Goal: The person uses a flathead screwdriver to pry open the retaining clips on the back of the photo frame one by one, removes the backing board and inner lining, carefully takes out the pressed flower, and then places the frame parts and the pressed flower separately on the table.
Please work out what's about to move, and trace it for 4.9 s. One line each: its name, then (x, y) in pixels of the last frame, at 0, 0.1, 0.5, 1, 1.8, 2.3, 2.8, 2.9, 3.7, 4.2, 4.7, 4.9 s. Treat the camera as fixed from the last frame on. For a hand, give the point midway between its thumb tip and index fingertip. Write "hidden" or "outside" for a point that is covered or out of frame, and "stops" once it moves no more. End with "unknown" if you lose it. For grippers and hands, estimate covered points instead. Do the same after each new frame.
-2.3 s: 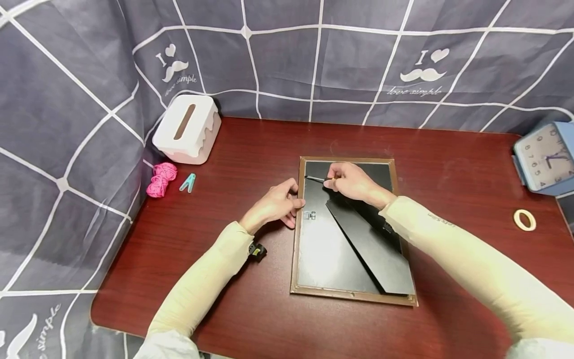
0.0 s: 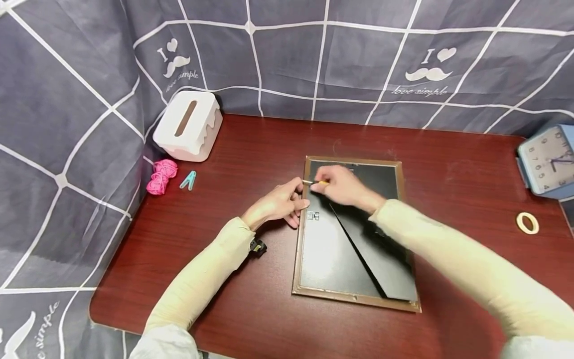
yellow-handled flathead screwdriver: hidden (313, 181) (347, 183) (367, 198) (367, 202) (348, 209) (334, 214) stops
wooden photo frame: (355, 226) (356, 227) (356, 227) (359, 229) (365, 242) (373, 241) (373, 226) stops
black backing board with stand: (355, 226) (356, 227) (356, 227) (359, 229) (365, 242) (373, 241) (373, 226) stops
left hand: (309, 200) (311, 202) (309, 185) (331, 162) (307, 187) (297, 216) (301, 223) stops

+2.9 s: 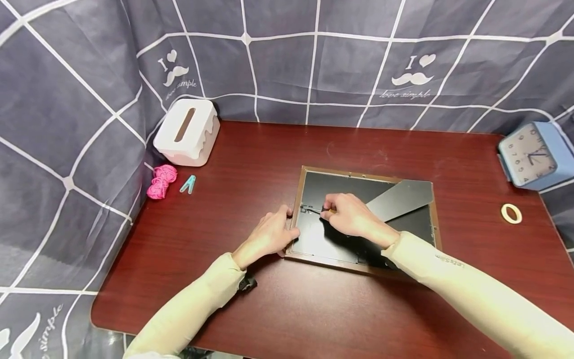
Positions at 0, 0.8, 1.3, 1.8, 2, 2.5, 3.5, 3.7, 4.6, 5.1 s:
yellow-handled flathead screwdriver: (328, 211) (328, 208) (329, 208) (328, 208) (328, 209) (327, 208) (337, 209) (362, 212) (537, 268) (540, 280)
wooden photo frame: (366, 221) (366, 221) (366, 221) (366, 221) (366, 221) (366, 221) (366, 221) (366, 221) (360, 230) (340, 238)
black backing board with stand: (366, 221) (366, 221) (366, 221) (366, 221) (366, 221) (366, 221) (366, 221) (366, 221) (360, 230) (339, 238)
left hand: (297, 223) (298, 225) (298, 226) (297, 226) (297, 226) (297, 226) (299, 209) (306, 179) (311, 187) (279, 209)
right hand: (327, 215) (328, 215) (328, 215) (327, 215) (327, 215) (327, 215) (334, 215) (358, 218) (537, 263) (540, 279)

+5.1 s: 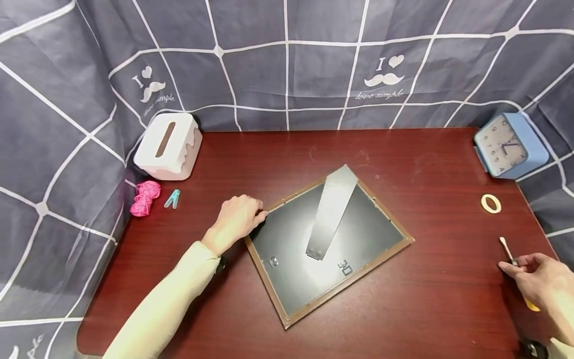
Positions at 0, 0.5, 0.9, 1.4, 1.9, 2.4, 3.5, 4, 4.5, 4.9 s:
wooden photo frame: (323, 241) (315, 236) (313, 230) (320, 228) (314, 219) stops
black backing board with stand: (323, 241) (315, 236) (313, 230) (320, 228) (314, 219) (315, 216) (322, 217) stops
left hand: (262, 216) (254, 227) (257, 235) (268, 241) (267, 240) (271, 239) stops
right hand: (519, 267) (512, 252) (419, 245) (374, 250) (368, 234) (334, 233) (345, 229) (382, 264) (376, 268) (373, 265)

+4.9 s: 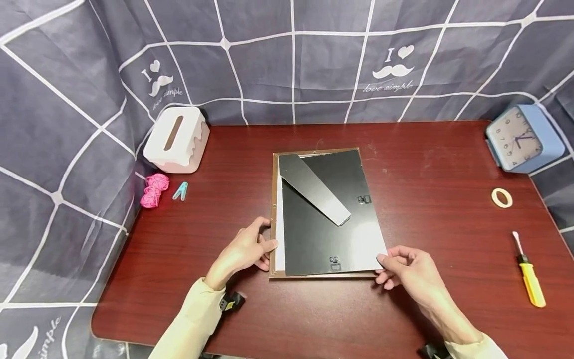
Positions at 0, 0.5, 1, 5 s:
black backing board with stand: (328, 209) (329, 213) (355, 199) hidden
right hand: (379, 259) (386, 258) (416, 250) unknown

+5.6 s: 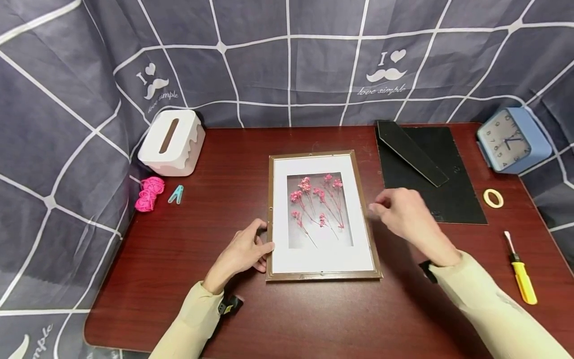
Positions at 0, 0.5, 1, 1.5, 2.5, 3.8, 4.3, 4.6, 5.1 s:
large branching pink pressed flower sprig: (335, 200) (335, 200) (333, 200) (333, 200) (368, 208) hidden hidden hidden (478, 256)
right hand: (376, 207) (343, 206) (343, 203) (339, 205) (377, 216) unknown

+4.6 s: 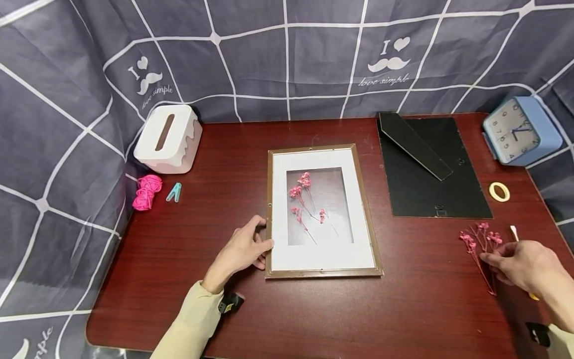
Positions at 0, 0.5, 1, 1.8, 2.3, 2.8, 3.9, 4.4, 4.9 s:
small pink pressed flower sprig: (308, 189) (308, 189) (308, 189) (308, 189) (307, 190) (306, 191) (319, 187) (338, 193) (373, 207)

